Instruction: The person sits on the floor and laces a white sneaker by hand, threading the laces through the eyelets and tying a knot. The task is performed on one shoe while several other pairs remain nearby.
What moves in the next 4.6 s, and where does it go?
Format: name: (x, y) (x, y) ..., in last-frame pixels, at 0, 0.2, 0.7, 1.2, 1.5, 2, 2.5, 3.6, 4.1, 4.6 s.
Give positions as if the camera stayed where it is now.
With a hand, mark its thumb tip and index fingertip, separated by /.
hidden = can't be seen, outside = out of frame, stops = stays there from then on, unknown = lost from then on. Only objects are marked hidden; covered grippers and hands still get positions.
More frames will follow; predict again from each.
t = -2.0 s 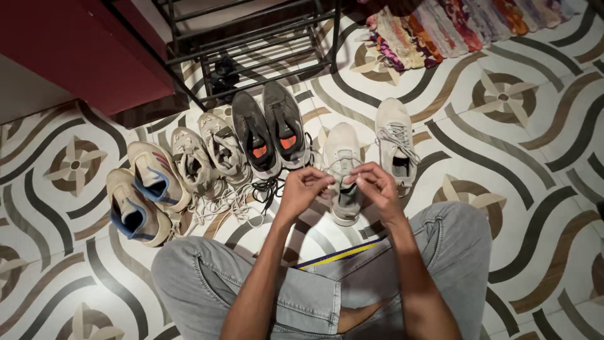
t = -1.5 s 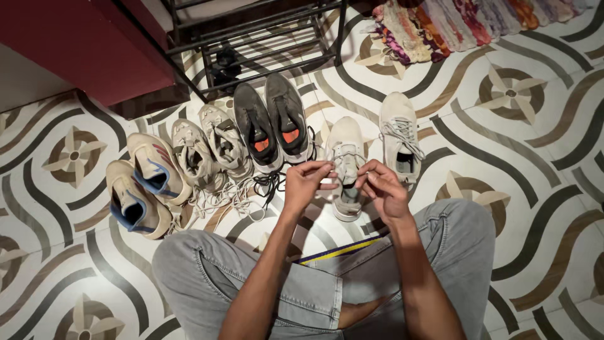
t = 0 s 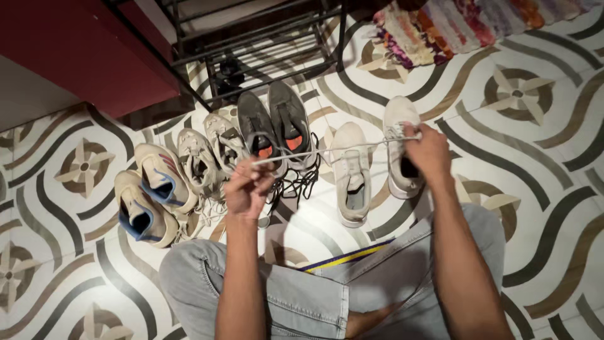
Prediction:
white sneaker: (351, 174) (351, 174) (351, 174) (351, 174) (351, 174) (351, 174) (351, 174) (352, 171) (353, 176) (343, 204)
white shoelace: (347, 147) (342, 147) (346, 168) (352, 195) (351, 189) (345, 175) (345, 173) (362, 115) (369, 115) (371, 156)
left hand: (255, 169)/(253, 173) (227, 181)/(221, 185) (336, 177)/(341, 177) (369, 234)/(372, 234) (353, 205)/(360, 206) (341, 179)/(342, 183) (347, 183)/(343, 188) (345, 167)/(344, 174) (342, 176)/(339, 185) (343, 174)/(339, 187)
right hand: (407, 126)/(416, 130) (416, 111)/(401, 115) (358, 164)/(354, 189) (338, 191)/(347, 202) (350, 176)/(358, 203) (343, 164)/(335, 167) (344, 156)/(333, 171) (366, 127)/(381, 127) (359, 198)/(379, 190) (344, 201)/(348, 216)

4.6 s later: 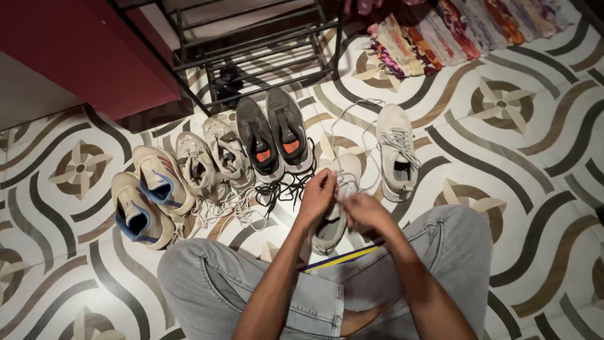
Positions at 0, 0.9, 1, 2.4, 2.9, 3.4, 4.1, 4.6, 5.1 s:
white shoelace: (362, 156) (362, 162) (363, 164) (358, 165) (358, 153) (347, 154) (339, 155) (336, 156) (337, 165)
left hand: (336, 173)/(332, 186) (335, 179)/(336, 188) (336, 178)/(337, 186) (341, 178)/(341, 174) (342, 192)/(321, 169) (335, 191)/(322, 168) (328, 184)/(323, 166) (328, 183)/(321, 167) (334, 182)/(322, 170)
right hand: (338, 200)/(341, 215) (359, 183)/(361, 179) (358, 183)/(361, 179) (348, 182)/(351, 190) (344, 170)/(344, 167) (335, 177)/(338, 172) (333, 176)/(333, 169) (334, 174)/(335, 171) (340, 181)/(339, 181)

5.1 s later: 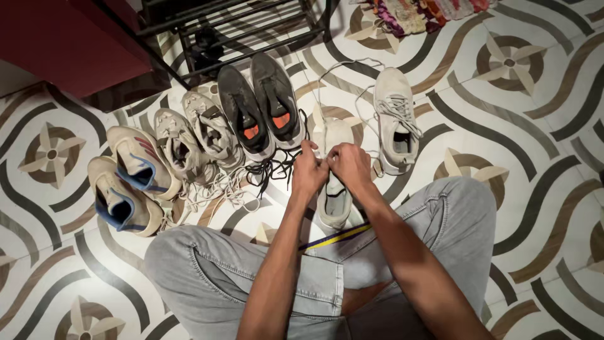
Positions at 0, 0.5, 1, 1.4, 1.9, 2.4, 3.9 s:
white shoelace: (327, 142) (333, 152) (343, 156) stops
left hand: (325, 159)/(312, 146) (328, 162)/(333, 151) (342, 167)/(343, 156) (344, 165)/(344, 161) (345, 165)/(344, 161) (345, 167)/(347, 160) (339, 167)/(339, 164)
right hand: (331, 158)/(330, 157) (339, 165)/(344, 163) (344, 168)/(357, 162) (346, 168)/(354, 162) (345, 166)/(359, 156) (349, 167)/(355, 153) (343, 165)/(351, 157)

